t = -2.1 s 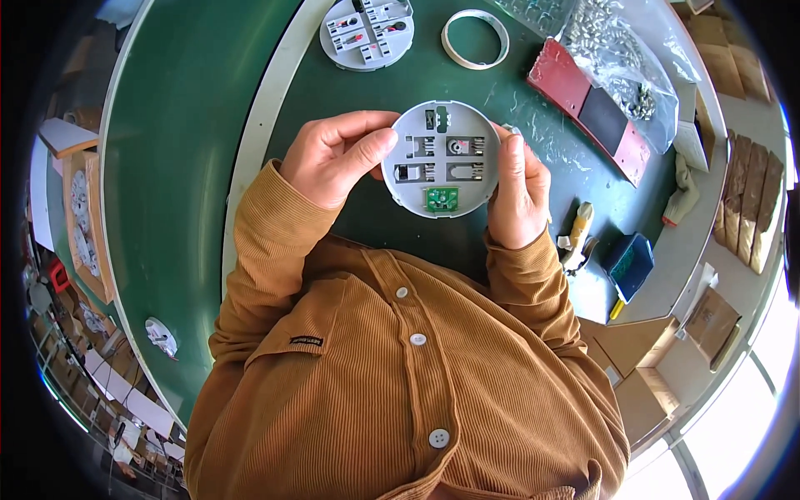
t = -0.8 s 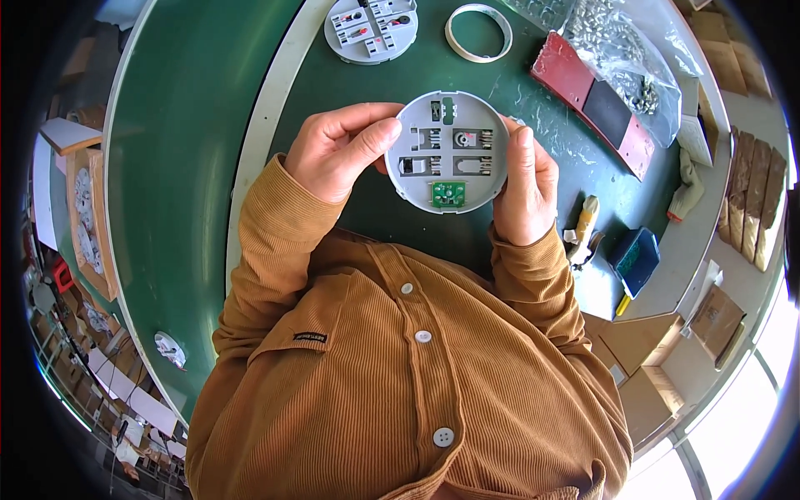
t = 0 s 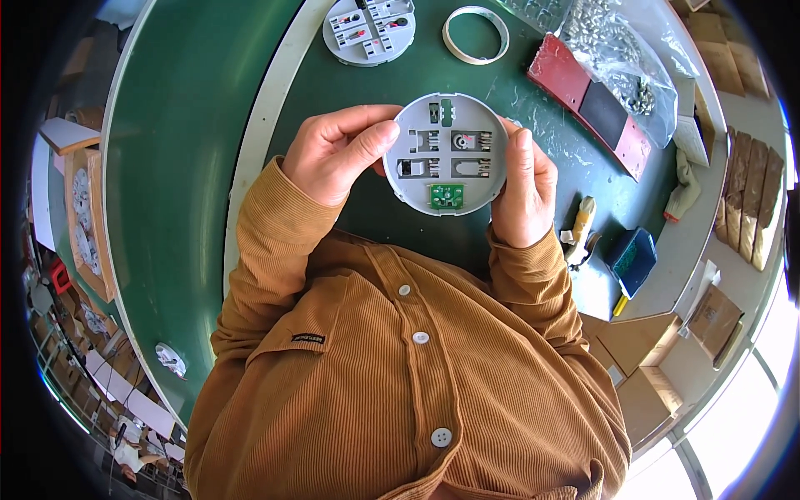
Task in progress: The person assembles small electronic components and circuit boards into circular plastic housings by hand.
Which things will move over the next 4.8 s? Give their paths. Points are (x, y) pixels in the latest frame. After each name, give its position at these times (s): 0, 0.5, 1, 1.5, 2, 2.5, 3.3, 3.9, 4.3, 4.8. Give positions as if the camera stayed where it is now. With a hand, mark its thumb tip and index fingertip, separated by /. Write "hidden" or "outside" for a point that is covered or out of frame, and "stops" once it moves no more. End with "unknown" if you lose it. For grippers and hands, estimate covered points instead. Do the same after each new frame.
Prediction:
round grey plastic housing: (445, 154) (445, 151) (126, 147) (131, 253) stops
round grey plastic housing: (369, 27) (369, 27) (369, 27) (359, 44) (379, 102) (374, 109) (401, 116) stops
small white switch component: hidden hidden hidden hidden hidden (430, 104) (355, 129) (361, 131) (394, 111) (401, 124)
left hand: (393, 135)/(407, 123) (395, 132)/(412, 122) (160, 164)/(149, 151) (380, 17)/(388, 14) (345, 123)/(332, 102) (377, 162)/(372, 68) (356, 142)/(361, 118) (368, 140)/(371, 121) (387, 124)/(393, 107) (386, 135)/(396, 116)
right hand: (517, 134)/(477, 121) (520, 133)/(481, 117) (436, 158)/(420, 136) (510, 148)/(501, 128) outside (448, 110)/(434, 77) (615, 123)/(616, 111) (583, 67)/(590, 58) (544, 150)/(536, 126) (437, 141)/(428, 124)

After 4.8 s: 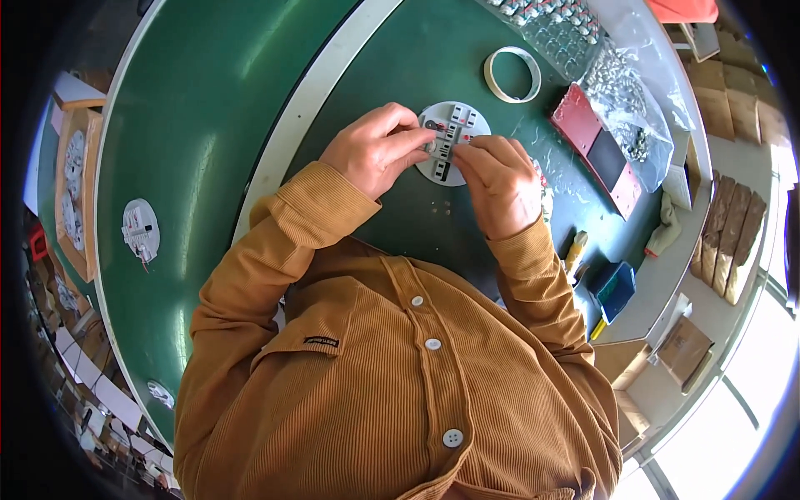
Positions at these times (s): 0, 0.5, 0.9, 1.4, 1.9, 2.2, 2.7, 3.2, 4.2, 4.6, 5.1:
round grey plastic housing: (452, 142) (452, 142) (443, 135) (450, 144) (465, 148) (456, 145) (455, 155) (464, 152) (465, 144) (457, 143) (461, 166)
crumpled glue tube with yellow nozzle: (544, 194) (536, 180) (439, 153) (535, 149) (486, 171) (471, 162) (465, 167) (519, 177) (482, 164) (475, 158) (541, 169)
left hand: (413, 152)/(428, 136) (414, 150)/(426, 132) (412, 154)/(427, 133) (418, 151)/(435, 119) (450, 160)/(457, 152) (447, 161)/(456, 151) (440, 163)/(461, 142) (436, 171)/(459, 142) (444, 181)/(463, 141) stops
right hand: (461, 165)/(457, 148) (535, 194)/(558, 168) (459, 174)/(454, 141) (509, 171)/(515, 133) (484, 185)/(484, 157) (479, 180)/(476, 153) (474, 182)/(470, 154) (487, 185)/(517, 142) (477, 180)/(478, 149) (471, 176)/(468, 150) (506, 180)/(535, 138)

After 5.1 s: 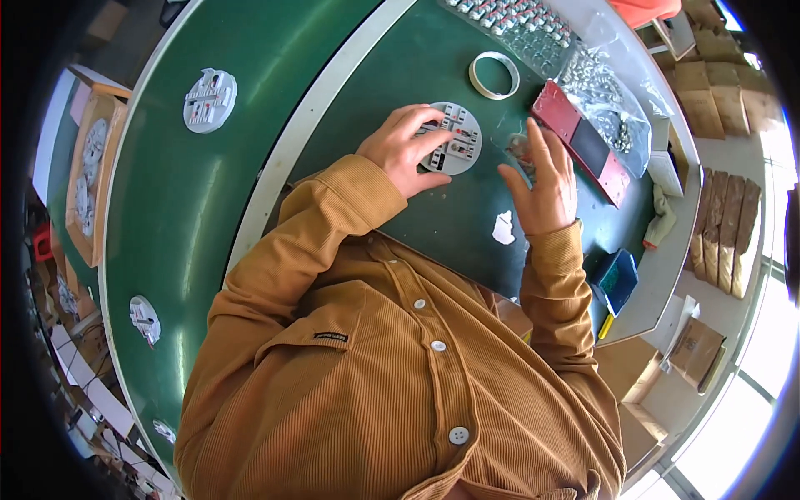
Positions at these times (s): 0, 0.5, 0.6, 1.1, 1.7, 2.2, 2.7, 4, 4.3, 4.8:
round grey plastic housing: (446, 139) (479, 153) (471, 159) (426, 182) (421, 127) (455, 76) (483, 67) (459, 77) (452, 80) (445, 90)
round grey plastic housing: (210, 101) (210, 101) (210, 101) (210, 101) (185, 143) (292, 140) (367, 164) (375, 179) (378, 178) (373, 155)
crumpled glue tube with yellow nozzle: (524, 155) (531, 167) (532, 170) (539, 182) stops
left hand: (438, 174)/(451, 135) (448, 182)/(450, 137) (435, 166)/(444, 145) (357, 111)/(395, 139) (207, 144)/(170, 134) (317, 156)/(279, 108) (394, 191)/(375, 134) (399, 187)/(374, 135) (405, 179)/(374, 122) (375, 158)/(337, 100)
right hand: (493, 170)/(514, 128) (484, 182)/(489, 109) (487, 164)/(481, 120) (467, 159)/(436, 141) (463, 142)/(435, 126) (486, 113)/(454, 111) (500, 111)/(463, 107) (503, 130)/(472, 110) (501, 134)/(470, 114) (497, 132)/(477, 109)

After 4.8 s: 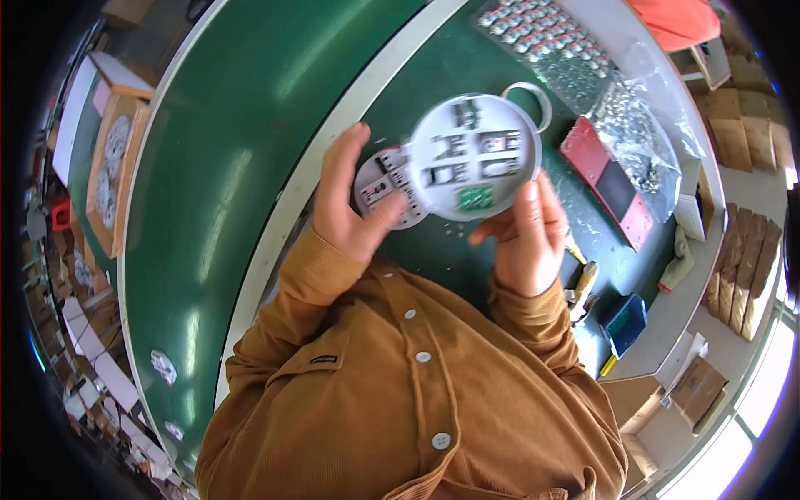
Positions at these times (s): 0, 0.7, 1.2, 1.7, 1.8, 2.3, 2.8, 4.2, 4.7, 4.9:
round grey plastic housing: (474, 156) (335, 191) (312, 182) (183, 127) (181, 205) stops
round grey plastic housing: (392, 189) (392, 189) (392, 189) (392, 189) (392, 189) (392, 189) (415, 189) (445, 177) stops
small white switch component: hidden hidden hidden hidden hidden hidden (582, 62) (399, 187) (425, 181) (426, 183)
left hand: (398, 198)/(364, 129) (336, 181)/(351, 155) (334, 180)/(344, 158) (226, 158)/(208, 137) (292, 152)/(280, 120) (394, 164)/(396, 162) (409, 211)/(409, 150) (398, 196)/(408, 177) (420, 193)/(423, 176) (421, 195)/(425, 176)
right hand: (526, 185)/(509, 153) (441, 163)/(426, 100) (432, 157)/(415, 95) (456, 166)/(449, 125) (467, 187)/(465, 149) (566, 70)/(572, 67) (578, 69)/(580, 63) (632, 178)/(638, 182) (500, 188)/(499, 174) (461, 193)/(459, 180)

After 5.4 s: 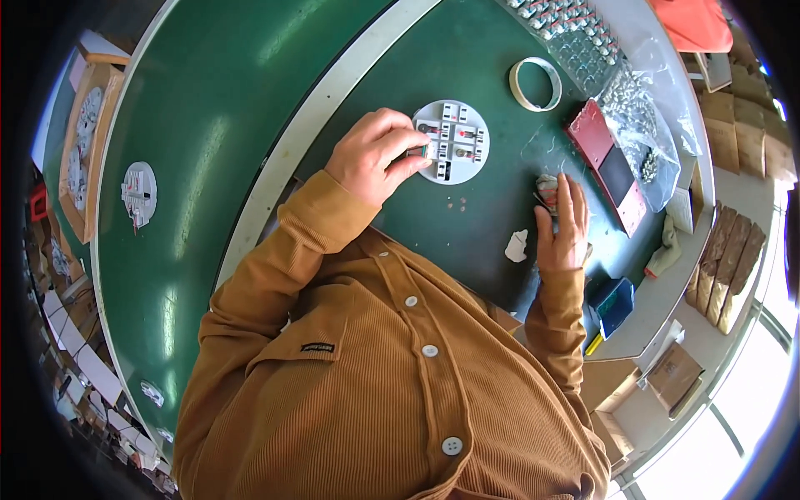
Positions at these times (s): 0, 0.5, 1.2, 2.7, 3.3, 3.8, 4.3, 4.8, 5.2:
round grey plastic housing: (449, 142) (441, 140) (447, 148) (446, 147) (450, 146) (508, 178) (541, 181) (515, 176) (478, 211)
crumpled glue tube with yellow nozzle: (549, 196) (429, 154) (484, 172) (469, 168) (531, 174) (576, 237) stops
small white switch component: (419, 150) (417, 150) hidden hidden hidden (459, 171) hidden hidden hidden
left hand: (419, 156)/(424, 141) (411, 160)/(421, 137) (451, 161)/(460, 138) (446, 166)/(458, 136) (447, 166)/(461, 127) (484, 224)/(501, 133) (507, 195)/(512, 176) (456, 178)/(445, 170) (455, 194)/(448, 188)
right hand: (546, 205)/(566, 174) (450, 178)/(434, 145) (484, 180)/(488, 149) (473, 178)/(472, 152) (511, 177)/(522, 151) (549, 176)/(518, 110) (577, 202)/(540, 111) (530, 183)/(511, 97) (504, 170)/(463, 119)

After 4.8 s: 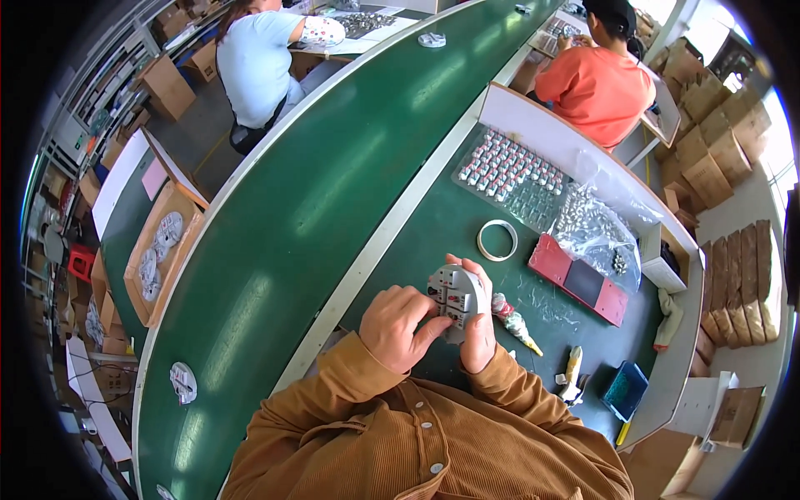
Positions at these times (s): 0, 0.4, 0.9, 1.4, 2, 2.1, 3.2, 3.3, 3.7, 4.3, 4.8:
round grey plastic housing: (455, 302) (445, 327) (441, 328) (450, 305) (447, 295) (448, 296) (441, 320) (440, 321) (439, 324) (440, 323) (474, 341)
left hand: (441, 318)/(432, 314) (443, 329)/(437, 326) (434, 335)/(434, 331) (438, 316)/(436, 308) (441, 328)/(433, 285) (442, 323)/(434, 284) (411, 286)/(403, 318) (410, 286)/(403, 319) (411, 288)/(402, 321) (413, 289)/(405, 321) (468, 374)/(461, 351)
right hand: (479, 308)/(466, 259) (469, 306)/(445, 281) (451, 302)/(428, 293) (489, 277)/(445, 272) (501, 275)/(457, 260) (501, 275)/(458, 261) (483, 283)/(451, 295) (484, 282)/(451, 295) (484, 284)/(451, 298) (488, 283)/(453, 286) (527, 283)/(483, 301)

